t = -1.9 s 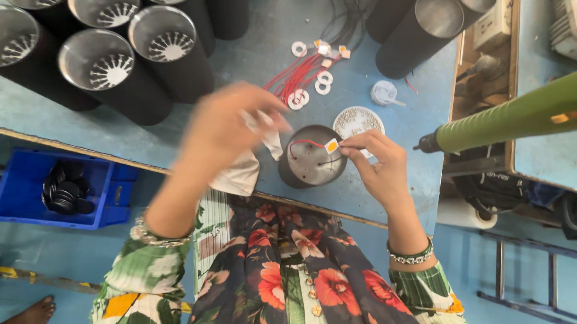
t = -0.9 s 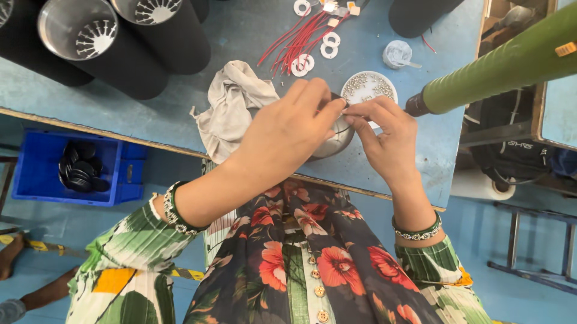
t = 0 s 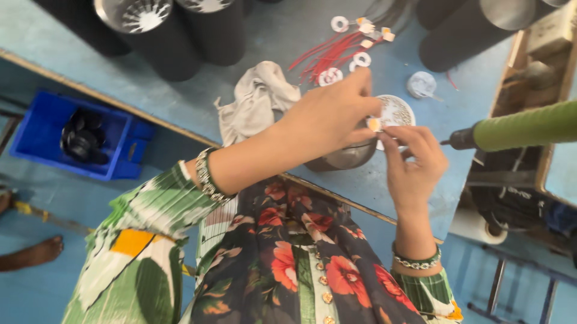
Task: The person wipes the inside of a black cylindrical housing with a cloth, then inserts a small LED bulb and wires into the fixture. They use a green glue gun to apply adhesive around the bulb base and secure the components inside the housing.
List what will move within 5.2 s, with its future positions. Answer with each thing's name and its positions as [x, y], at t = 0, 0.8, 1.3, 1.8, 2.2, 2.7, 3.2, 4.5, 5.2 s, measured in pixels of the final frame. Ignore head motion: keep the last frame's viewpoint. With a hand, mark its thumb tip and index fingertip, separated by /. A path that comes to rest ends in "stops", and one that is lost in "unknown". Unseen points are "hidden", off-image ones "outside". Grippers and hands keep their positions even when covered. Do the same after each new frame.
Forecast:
black cylindrical housing: [343, 147] [343, 147] [343, 147] [346, 140] [344, 163] [352, 182] [339, 187] stops
yellow LED chip with wires: [373, 124] [379, 124] [360, 136] [352, 134] hidden hidden hidden hidden hidden
left hand: [374, 136]/[368, 118] [376, 135]/[374, 115] [347, 139]/[350, 129] [342, 138]/[343, 128] [329, 157]/[335, 145] [309, 204]/[338, 184] [319, 212]/[338, 192] [318, 211]/[328, 194] [313, 200]/[322, 186]
right hand: [383, 133]/[388, 127] [380, 136]/[388, 130] [365, 142]/[367, 133] [317, 177]/[367, 122] [313, 192]/[366, 139] [315, 223]/[362, 155] [313, 222]/[362, 156] [311, 212]/[340, 156] [305, 212]/[360, 154]

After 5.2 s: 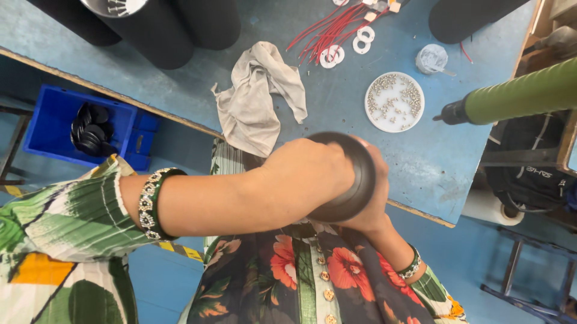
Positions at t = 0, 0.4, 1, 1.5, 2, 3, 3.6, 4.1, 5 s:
left hand: [315, 193]/[324, 178] [317, 194]/[323, 185] [307, 196]/[318, 173] [328, 190]/[332, 178] [330, 191]/[334, 181] [322, 196]/[327, 186] [330, 197]/[332, 187] [320, 194]/[326, 180] [308, 238]/[309, 185]
right hand: [308, 205]/[362, 143] [310, 204]/[349, 144] [309, 202]/[351, 141] [310, 202]/[341, 145] [306, 203]/[339, 149] [310, 208]/[347, 146] [310, 209]/[355, 147] [311, 202]/[338, 150] [320, 200]/[357, 143]

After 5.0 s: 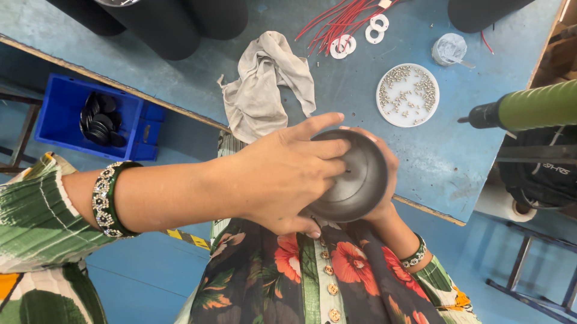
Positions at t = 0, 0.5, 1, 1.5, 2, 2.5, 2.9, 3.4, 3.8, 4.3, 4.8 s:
black cylindrical housing: [345, 176] [345, 158] [345, 136] [347, 137] [346, 137] [348, 134] [350, 141] [355, 143] [347, 139] stops
off-white cloth: [263, 86] [263, 86] [271, 98] [278, 92] [283, 85] [316, 49] stops
white plastic ring: hidden outside outside outside outside outside outside [367, 147] [361, 144] [355, 140] [349, 136]
left hand: [309, 232]/[311, 178] [326, 192]/[341, 156] [274, 80]/[277, 73] [270, 83]/[274, 64] [290, 51]/[279, 60] outside outside [359, 150]/[369, 133] [335, 157]/[337, 142] [337, 155]/[342, 138] [326, 183]/[331, 140]
right hand: [323, 193]/[361, 134] [317, 182]/[346, 125] [320, 168]/[373, 120] [334, 169]/[376, 134] [340, 166]/[380, 132] [348, 166]/[380, 127] [348, 166]/[380, 128] [348, 164]/[378, 128] [345, 166]/[376, 129] [347, 167]/[375, 130] [352, 167]/[376, 132]

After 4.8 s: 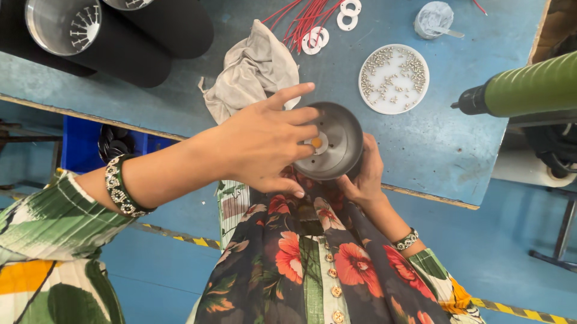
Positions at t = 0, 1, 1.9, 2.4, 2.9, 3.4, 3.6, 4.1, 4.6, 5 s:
black cylindrical housing: [326, 141] [326, 149] [325, 148] [325, 139] [324, 142] [324, 141] [323, 142] [327, 147] [328, 147] [312, 147]
left hand: [300, 194]/[301, 150] [290, 189]/[300, 157] [285, 172]/[289, 164] [288, 169]/[295, 154] [284, 168]/[285, 162] [287, 176]/[293, 159] [286, 176]/[291, 160] [289, 172]/[288, 165] [289, 174]/[297, 159] [283, 169]/[289, 157]
right hand: [333, 171]/[354, 132] [334, 170]/[353, 135] [333, 169]/[353, 134] [330, 168]/[352, 129] [330, 169]/[351, 131] [331, 170]/[351, 132] [330, 170]/[351, 131] [334, 166]/[354, 131] [355, 170]/[369, 136] [329, 198]/[338, 162]

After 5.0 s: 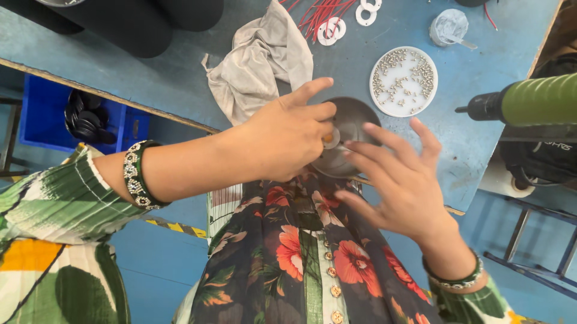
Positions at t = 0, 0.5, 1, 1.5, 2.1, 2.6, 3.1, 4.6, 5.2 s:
black cylindrical housing: [343, 138] [343, 138] [343, 138] [343, 138] [343, 138] [343, 138] [339, 129] [338, 138] [333, 129]
left hand: [297, 158]/[304, 146] [300, 158]/[301, 151] [301, 166]/[302, 160] [302, 157]/[305, 147] [304, 149]/[304, 143] [322, 163]/[322, 141] [318, 146]/[325, 131] [329, 148]/[331, 141] [325, 142]/[327, 132]
right hand: [343, 192]/[356, 157] [339, 190]/[346, 155] [338, 193]/[342, 164] [329, 178]/[339, 150] [335, 177]/[341, 152] [393, 160]/[401, 158] [315, 166]/[352, 122] [321, 161]/[347, 127] [316, 160]/[347, 122]

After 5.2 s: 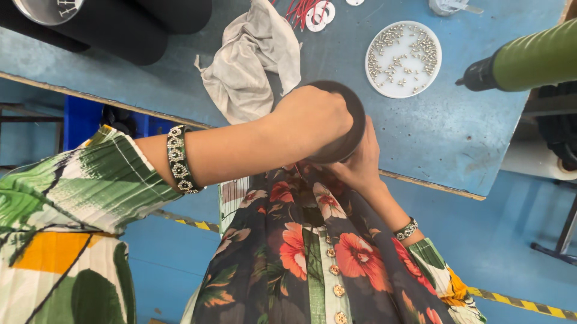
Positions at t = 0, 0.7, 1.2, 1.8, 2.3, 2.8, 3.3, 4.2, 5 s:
left hand: [322, 136]/[323, 126] [316, 129]/[319, 120] [315, 127]/[315, 122] [315, 134]/[319, 125] [319, 126]/[321, 119] [315, 129]/[318, 122] [315, 131]/[319, 124] [313, 131]/[319, 123] [281, 154]/[292, 143]

